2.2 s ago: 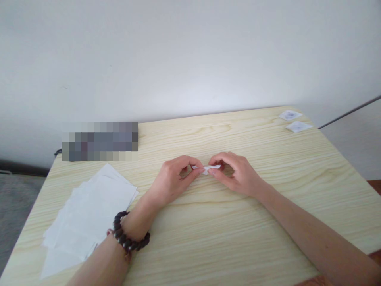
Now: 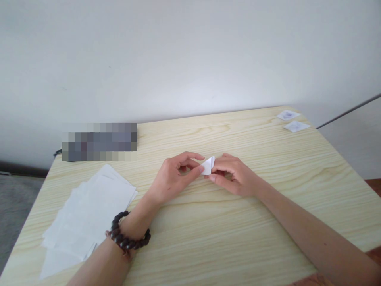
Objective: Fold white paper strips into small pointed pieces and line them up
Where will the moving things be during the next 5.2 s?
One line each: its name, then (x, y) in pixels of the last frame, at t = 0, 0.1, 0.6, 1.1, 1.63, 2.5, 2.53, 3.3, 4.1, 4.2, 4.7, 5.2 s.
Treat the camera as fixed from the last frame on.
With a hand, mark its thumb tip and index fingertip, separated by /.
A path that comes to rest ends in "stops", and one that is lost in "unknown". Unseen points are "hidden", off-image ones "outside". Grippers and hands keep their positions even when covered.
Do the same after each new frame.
small folded white paper boat: (207, 166) (208, 166) (206, 168) (208, 177) (208, 172) (208, 172) (208, 172) (210, 167) (207, 172) (206, 171) (203, 165) (199, 165)
left hand: (204, 168)/(205, 160) (204, 168)/(206, 163) (206, 169)/(206, 170) (206, 176)/(208, 178) (205, 171)/(199, 189) (207, 172)/(203, 190) (205, 171)/(204, 189) (209, 178)/(206, 180) (203, 175)/(195, 185) (203, 175)/(195, 184) (199, 170)/(192, 184) (195, 168)/(192, 175)
right hand: (210, 177)/(216, 182) (210, 177)/(216, 182) (210, 176)/(216, 182) (213, 169)/(220, 180) (214, 164)/(224, 175) (210, 168)/(214, 173) (210, 168)/(214, 172) (213, 171)/(209, 166) (211, 173)/(204, 166) (210, 174)/(202, 168) (206, 172)/(203, 162) (208, 165)/(200, 165)

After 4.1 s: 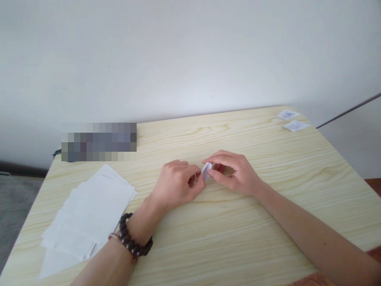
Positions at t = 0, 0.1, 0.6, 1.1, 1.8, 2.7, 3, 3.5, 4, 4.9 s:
small folded white paper boat: (206, 172) (205, 171) (202, 165) (198, 165) (198, 164) (199, 165) (198, 163) (199, 164) (200, 161) (203, 165)
left hand: (203, 175)/(194, 185) (202, 175)/(194, 184) (199, 170)/(191, 184) (194, 168)/(192, 175) (193, 166)/(191, 177) (196, 167)/(195, 164) (193, 165)/(194, 161) (195, 167)/(193, 176) (199, 160)/(203, 171) (201, 164)/(203, 163)
right hand: (210, 173)/(203, 166) (209, 174)/(201, 168) (205, 172)/(202, 162) (207, 165)/(199, 165) (206, 163)/(204, 165) (211, 165)/(205, 167) (208, 165)/(204, 169) (210, 166)/(202, 165) (212, 165)/(203, 164) (209, 163)/(204, 161)

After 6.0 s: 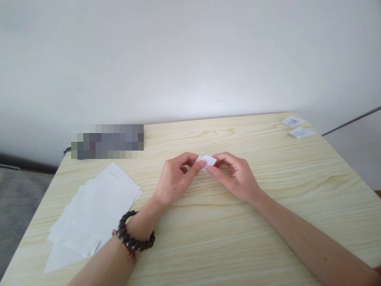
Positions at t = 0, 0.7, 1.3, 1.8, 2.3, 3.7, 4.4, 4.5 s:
small folded white paper boat: (207, 162) (207, 165) (207, 168) (207, 166) (209, 174) (205, 154) (203, 160) (204, 160)
left hand: (206, 164)/(204, 164) (205, 163)/(203, 163) (207, 170)/(207, 170) (208, 170)/(207, 168) (209, 167)/(207, 171) (193, 149)/(190, 153) (202, 162)/(196, 163) (200, 159)/(195, 160)
right hand: (209, 169)/(209, 164) (209, 169)/(210, 169) (212, 164)/(212, 168) (213, 163)/(213, 166) (210, 166)/(211, 171) (220, 155)/(220, 154) (218, 159)/(218, 159) (217, 159)/(217, 159)

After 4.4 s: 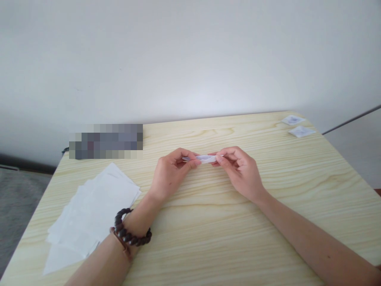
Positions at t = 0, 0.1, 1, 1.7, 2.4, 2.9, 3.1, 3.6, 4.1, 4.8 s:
small folded white paper boat: (203, 159) (203, 159) (204, 167) (206, 167) (208, 166) (205, 165) (206, 169) (211, 180) (213, 185) (213, 181)
left hand: (202, 161)/(196, 162) (199, 158)/(194, 160) (197, 165)/(200, 167) (192, 180)/(205, 172) (200, 178)/(206, 168) (200, 184)/(204, 169) (201, 181)/(204, 174) (206, 187)/(211, 179) (208, 186)/(211, 188) (208, 185)/(210, 184)
right hand: (218, 158)/(218, 158) (217, 159)/(217, 159) (212, 163)/(208, 165) (220, 179)/(208, 170) (222, 174)/(212, 171) (220, 178)/(208, 170) (220, 178)/(210, 173) (219, 180)/(215, 179) (219, 186)/(221, 190) (221, 182)/(220, 183)

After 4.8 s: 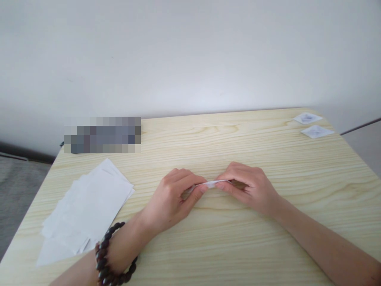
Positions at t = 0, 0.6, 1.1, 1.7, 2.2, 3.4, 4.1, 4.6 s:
small folded white paper boat: (211, 184) (211, 183) (213, 177) (210, 185) (211, 185) (211, 178) (209, 179) (209, 182)
left hand: (205, 188)/(207, 187) (205, 186)/(205, 186) (203, 184)/(206, 174) (204, 187)/(207, 188) (203, 186)/(205, 196) (195, 178)/(200, 180) (197, 180)/(202, 183) (201, 184)/(204, 188)
right hand: (218, 185)/(218, 187) (221, 181)/(217, 185) (221, 186)/(214, 173) (217, 187)/(218, 192) (218, 187)/(220, 195) (222, 185)/(219, 184) (221, 187)/(215, 187) (224, 183)/(216, 183)

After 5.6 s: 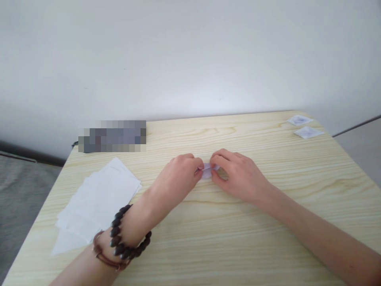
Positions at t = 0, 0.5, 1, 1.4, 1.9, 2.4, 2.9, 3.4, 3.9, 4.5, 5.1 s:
small folded white paper boat: (207, 171) (200, 160) (198, 168) (198, 164) (197, 166) (198, 165) (198, 166) (200, 162) stops
left hand: (198, 170)/(201, 175) (188, 158)/(191, 166) (183, 162)/(186, 171) (189, 159)/(189, 166) (187, 158)/(185, 165) (188, 158)/(188, 163) (191, 158)/(190, 164) (187, 164)/(191, 166) (183, 160)/(183, 172) (183, 159)/(183, 169) (184, 163)/(184, 161)
right hand: (216, 170)/(212, 170) (210, 158)/(204, 158) (204, 165)/(205, 169) (205, 162)/(204, 165) (202, 163)/(202, 167) (203, 162)/(203, 166) (202, 161)/(201, 165) (206, 163)/(204, 163) (213, 161)/(213, 170) (209, 162)/(212, 170) (216, 161)/(215, 162)

